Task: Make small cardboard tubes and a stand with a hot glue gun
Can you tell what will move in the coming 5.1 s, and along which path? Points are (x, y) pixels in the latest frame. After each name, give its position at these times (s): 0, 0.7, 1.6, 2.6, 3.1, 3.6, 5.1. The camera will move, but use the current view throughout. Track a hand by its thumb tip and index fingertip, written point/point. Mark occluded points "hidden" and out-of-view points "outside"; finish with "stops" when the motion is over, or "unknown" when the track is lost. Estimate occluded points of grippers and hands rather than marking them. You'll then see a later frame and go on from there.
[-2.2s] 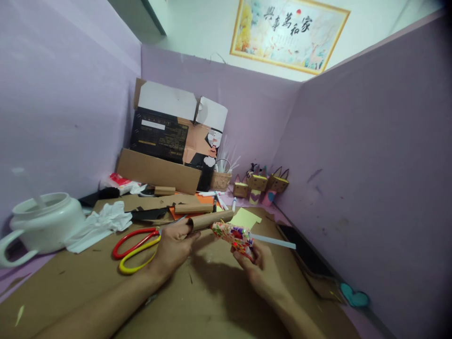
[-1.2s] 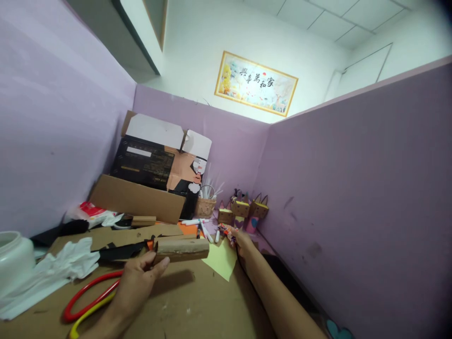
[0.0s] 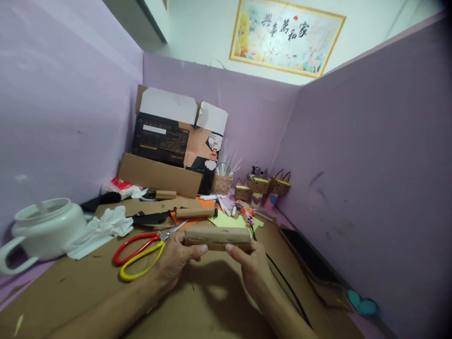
rolled cardboard tube with glued seam: (218, 238) (212, 234) (227, 221) (223, 220) (209, 252) (222, 260) (223, 230)
crumpled white tissue: (102, 230) (102, 230) (102, 230) (121, 221) (184, 215) (216, 256) (115, 236)
left hand: (209, 248)/(206, 244) (203, 241)/(198, 240) (177, 212)/(177, 210) (121, 217)/(115, 219) (169, 213)/(174, 213) (211, 264)/(221, 262) (200, 235)/(193, 224)
right hand: (227, 244)/(225, 237) (227, 243)/(226, 240) (248, 225)/(250, 226) (239, 228)/(240, 233) (229, 236)/(227, 252) (220, 247)/(226, 260) (244, 232)/(239, 235)

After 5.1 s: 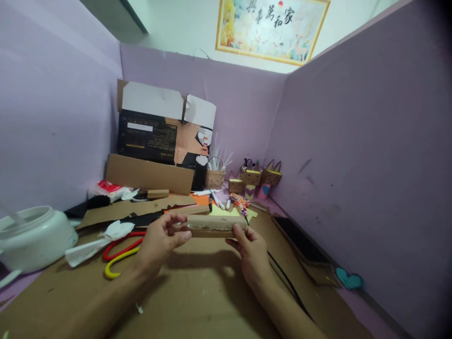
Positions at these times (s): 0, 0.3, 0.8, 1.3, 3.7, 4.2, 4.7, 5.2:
rolled cardboard tube with glued seam: (215, 226) (212, 229) (210, 238) (213, 240) (220, 226) (204, 232) (190, 221) (195, 228)
left hand: (193, 232)/(186, 222) (197, 239)/(195, 230) (203, 250)/(200, 251) (208, 249)/(201, 257) unknown
right hand: (236, 226)/(232, 229) (232, 228)/(227, 231) (218, 253)/(217, 237) (220, 244)/(219, 238) (238, 226)/(233, 226) (230, 231)/(224, 232) (253, 226)/(258, 245) (245, 230)/(246, 208)

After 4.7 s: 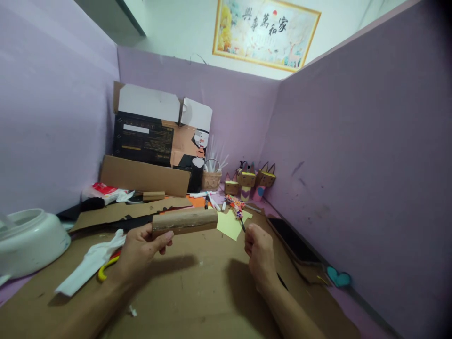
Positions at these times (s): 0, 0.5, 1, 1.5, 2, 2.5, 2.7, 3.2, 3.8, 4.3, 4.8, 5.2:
rolled cardboard tube with glued seam: (185, 221) (189, 229) (205, 239) (204, 247) (200, 245) (198, 239) (199, 244) (205, 229) (204, 244) (202, 242) (211, 231) (207, 233)
left hand: (176, 234)/(169, 240) (178, 235)/(176, 233) (185, 240)/(178, 228) (192, 257)/(196, 239) (193, 257)/(192, 237) (196, 253)/(195, 240) (196, 256)/(194, 237) (192, 239)/(189, 228) (200, 252)/(193, 253) (195, 244)/(190, 249) (160, 218)/(161, 220) (162, 217)/(163, 232)
right hand: (247, 225)/(252, 244) (238, 230)/(240, 208) (216, 257)/(219, 225) (211, 264)/(219, 223) (220, 247)/(224, 253) (240, 224)/(228, 233) (222, 236)/(221, 242) (229, 227)/(224, 234) (209, 250)/(217, 240) (220, 237)/(215, 242) (228, 229)/(221, 233) (226, 229)/(219, 232)

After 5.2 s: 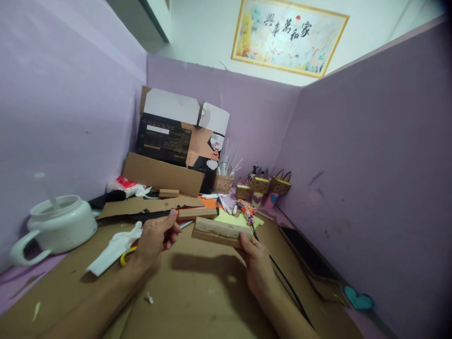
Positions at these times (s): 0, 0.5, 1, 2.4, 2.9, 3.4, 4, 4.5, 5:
rolled cardboard tube with glued seam: (221, 234) (212, 237) (217, 226) (209, 245) (209, 236) (210, 236) (213, 234) (210, 234) (217, 234)
left hand: (181, 213)/(180, 228) (195, 228)/(185, 240) (210, 235)/(209, 227) (211, 228)/(216, 224) (200, 230)/(219, 213) (210, 230)/(214, 224) (217, 234)/(219, 224) (199, 236)/(203, 232) (212, 243)/(209, 238)
right hand: (241, 232)/(232, 234) (236, 233)/(223, 237) (237, 232)/(226, 229) (218, 263)/(183, 277) (224, 246)/(192, 250) (220, 253)/(192, 260) (225, 247)/(202, 270) (224, 240)/(218, 244) (228, 236)/(236, 214)

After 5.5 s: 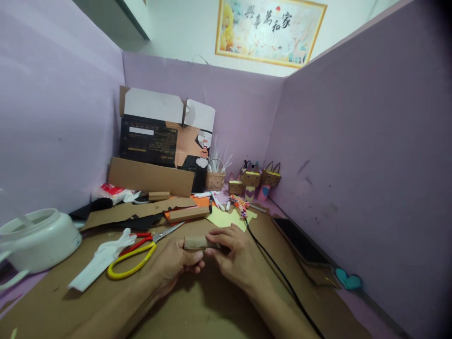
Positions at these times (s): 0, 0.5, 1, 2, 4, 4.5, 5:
rolled cardboard tube with glued seam: (206, 243) (203, 242) (197, 242) (199, 225) (215, 248) (220, 242) (234, 229)
left hand: (210, 255)/(209, 247) (203, 249)/(200, 247) (206, 254)/(204, 251) (193, 237)/(188, 237) (213, 259)/(225, 252) (213, 251)/(219, 232) (203, 204)/(202, 201)
right hand: (207, 250)/(205, 241) (212, 241)/(204, 233) (201, 244)/(197, 235) (238, 216)/(240, 209) unknown

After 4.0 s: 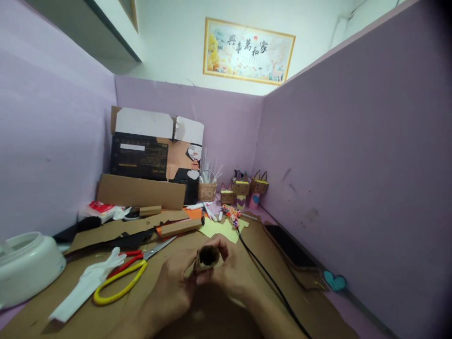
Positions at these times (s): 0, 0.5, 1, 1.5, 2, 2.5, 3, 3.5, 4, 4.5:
rolled cardboard tube with glued seam: (205, 261) (209, 254) (224, 239) (208, 247) (208, 246) (209, 245) (217, 241) (213, 246) (209, 243) (206, 243)
rolled cardboard tube: (181, 227) (181, 227) (186, 226) (193, 246) (195, 245) (195, 245) (205, 239) (199, 240) (178, 218) (195, 217)
left hand: (204, 272)/(215, 263) (203, 264)/(209, 244) (195, 217)/(193, 214) (195, 257)/(199, 236) (193, 270)/(202, 259) (194, 270)/(202, 262) (198, 245)/(197, 235) (200, 261)/(205, 248) (191, 244)/(190, 236) (197, 265)/(197, 247)

